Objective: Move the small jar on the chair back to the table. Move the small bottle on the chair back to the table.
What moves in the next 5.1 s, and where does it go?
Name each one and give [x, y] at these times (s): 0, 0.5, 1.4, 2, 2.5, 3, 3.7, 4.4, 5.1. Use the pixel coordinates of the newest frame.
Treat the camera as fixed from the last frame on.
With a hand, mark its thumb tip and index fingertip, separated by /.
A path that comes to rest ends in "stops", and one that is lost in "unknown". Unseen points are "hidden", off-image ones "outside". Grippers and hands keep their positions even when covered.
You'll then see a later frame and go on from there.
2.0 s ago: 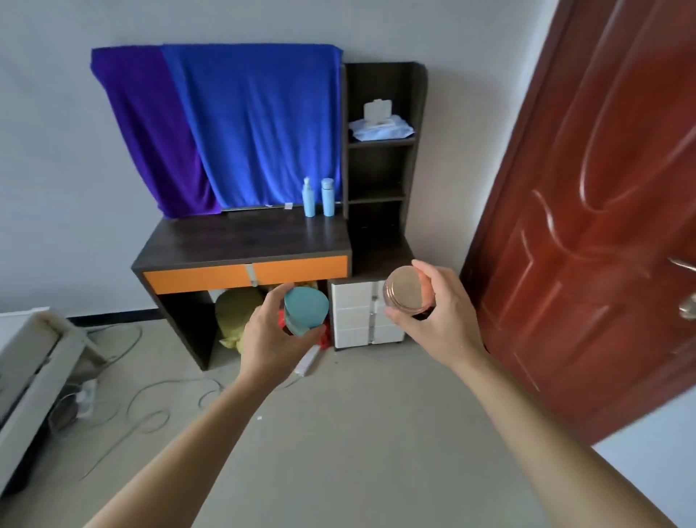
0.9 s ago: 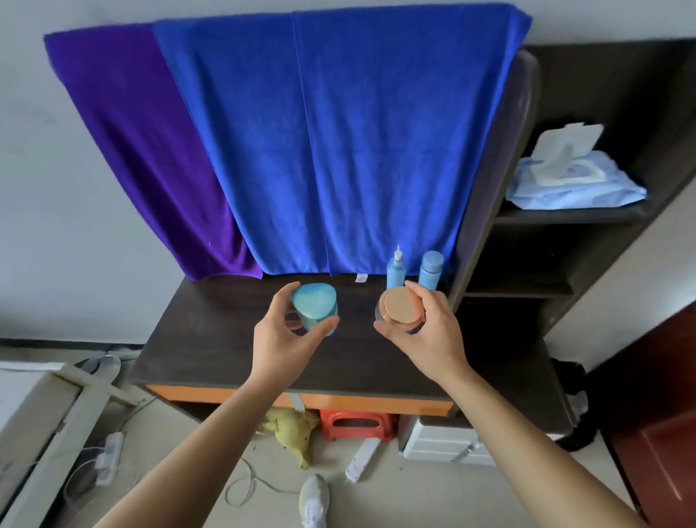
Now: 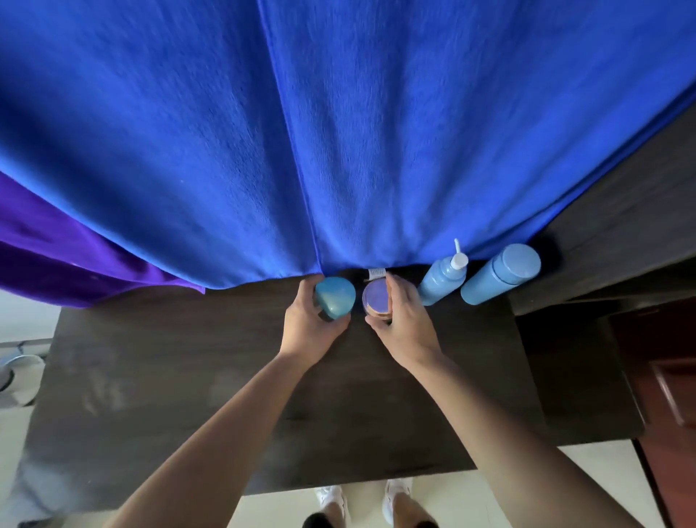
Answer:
left hand: [350, 319]/[325, 280] [310, 301]/[291, 254] unknown
right hand: [368, 317]/[388, 273] [402, 311]/[413, 271] unknown

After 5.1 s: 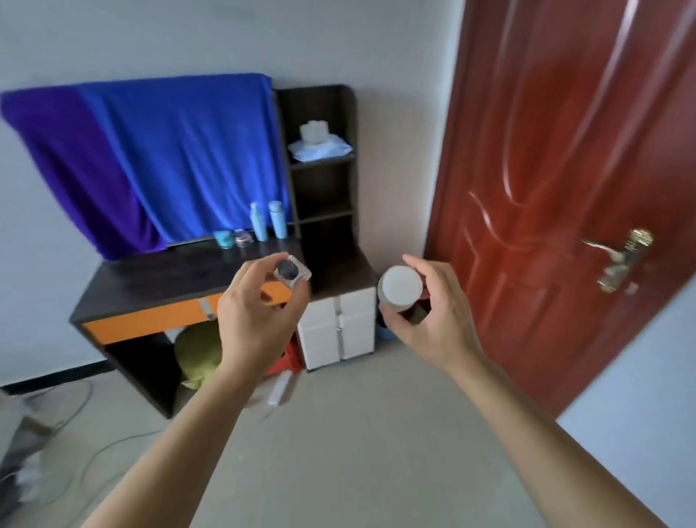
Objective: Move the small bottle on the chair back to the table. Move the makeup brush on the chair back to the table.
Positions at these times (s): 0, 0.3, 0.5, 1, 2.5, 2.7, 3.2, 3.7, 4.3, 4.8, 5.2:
small square glass bottle with black cap: [290, 272] [159, 269] [165, 254] [186, 196] [182, 251] stops
small white-lidded jar: [400, 287] [263, 257] [245, 243] [236, 190] [205, 246] stops
left hand: [302, 282]/[292, 257] [168, 275]/[154, 255] [173, 259]/[161, 243] [191, 200]/[186, 187] [181, 250]/[180, 244] [168, 231]/[165, 224] [208, 194]/[210, 181] [311, 220]/[325, 204] [565, 347]/[593, 321] outside outside
right hand: [386, 306]/[408, 260] [249, 273]/[263, 235] [231, 255]/[246, 224] [227, 198]/[235, 179] [198, 250]/[208, 236] [196, 227]/[203, 219] [235, 200]/[251, 186] [350, 264]/[382, 249] [613, 437]/outside outside outside

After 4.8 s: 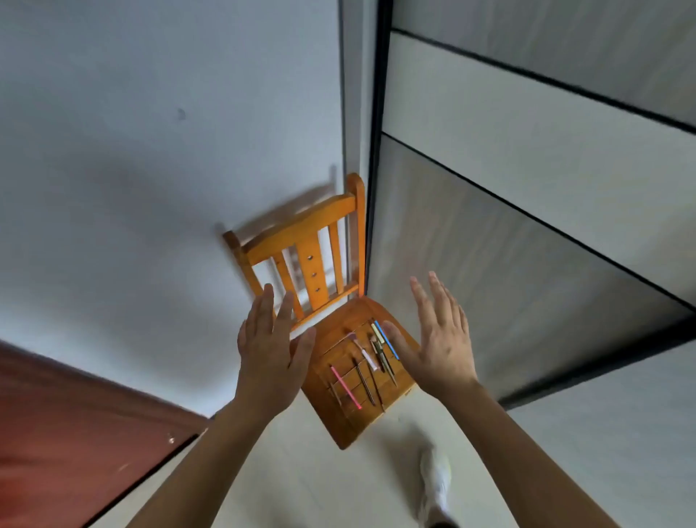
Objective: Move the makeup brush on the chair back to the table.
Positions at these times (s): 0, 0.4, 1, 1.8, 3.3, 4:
pink pen: [346, 388] [346, 388] [346, 388] [338, 374] outside hidden
bunch of green and black makeup brushes: [383, 357] [383, 357] [383, 357] [371, 351] [252, 455] hidden
left hand: [310, 325]/[289, 289] [352, 321]/[328, 305] [355, 366]/[333, 365] [342, 379]/[332, 372] outside unknown
right hand: [387, 319]/[416, 275] [400, 300]/[407, 275] [384, 352]/[388, 343] [372, 357]/[376, 354] [239, 459]/[241, 455] unknown

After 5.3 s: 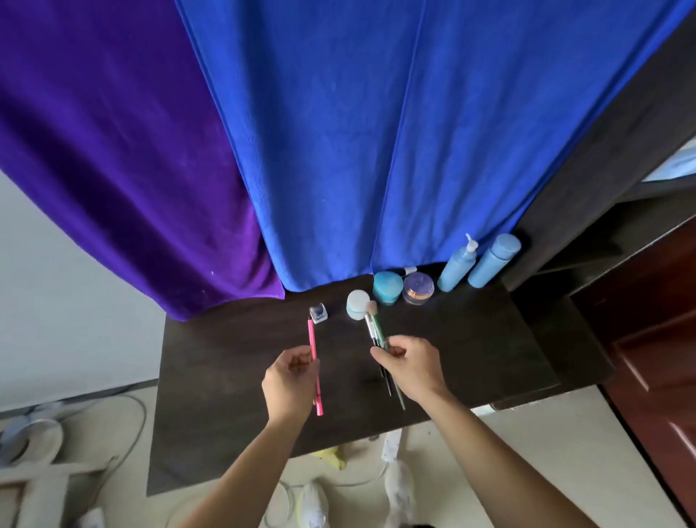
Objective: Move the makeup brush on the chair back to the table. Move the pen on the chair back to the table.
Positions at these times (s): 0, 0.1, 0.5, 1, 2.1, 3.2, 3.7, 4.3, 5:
left hand: [316, 362]/[314, 353] [319, 366]/[318, 355] [323, 363]/[318, 355] [323, 318]/[298, 291] unknown
right hand: [372, 350]/[382, 360] [363, 356]/[370, 361] [373, 348]/[377, 348] [410, 302]/[418, 288] unknown

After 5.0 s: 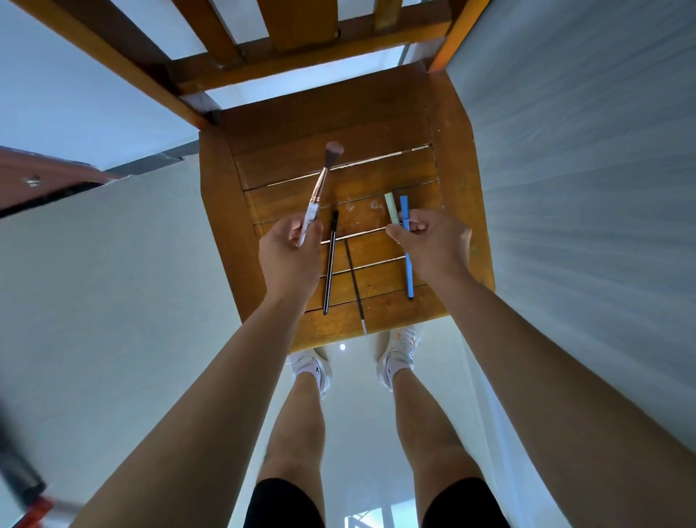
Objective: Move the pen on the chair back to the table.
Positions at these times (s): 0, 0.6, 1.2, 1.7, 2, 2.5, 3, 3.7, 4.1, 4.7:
white-handled rose-gold makeup brush: [316, 196] hidden hidden hidden hidden outside outside outside stops
blue pen and pale green tube: [403, 232] [510, 91] hidden hidden hidden outside outside outside stops

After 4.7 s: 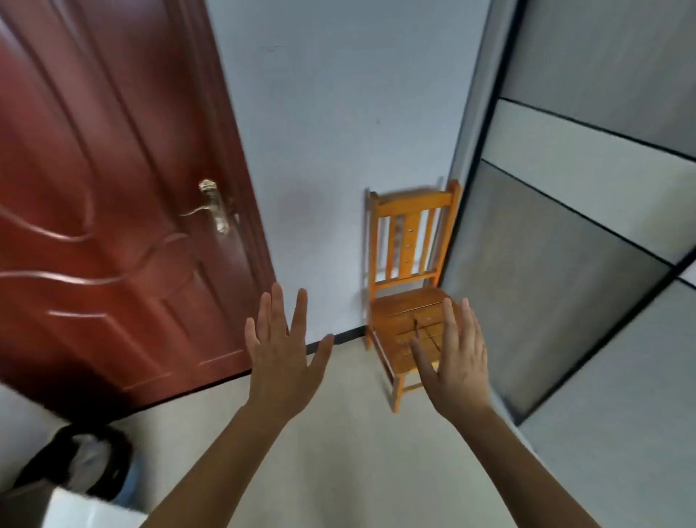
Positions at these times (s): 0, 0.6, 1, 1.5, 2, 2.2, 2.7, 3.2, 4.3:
black pen: [416, 331] [416, 331] [416, 331] [416, 331] [414, 331] [410, 316] [355, 240] outside outside
thin black liner brush: hidden [434, 342] [434, 342] [434, 342] [431, 340] [431, 326] [383, 232] [173, 367] outside
left hand: [327, 334]/[300, 290] [405, 247]/[386, 227] [417, 256]/[404, 247] [424, 326]/[412, 324] [413, 335]/[411, 337] [410, 323]/[409, 322] [360, 251]/[357, 249] outside outside
right hand: [417, 337]/[447, 303] [456, 253]/[472, 238] [456, 261]/[469, 248] [442, 338]/[448, 332] [438, 340]/[437, 342] [439, 326]/[438, 330] [394, 234]/[394, 237] [189, 370]/[190, 367] outside

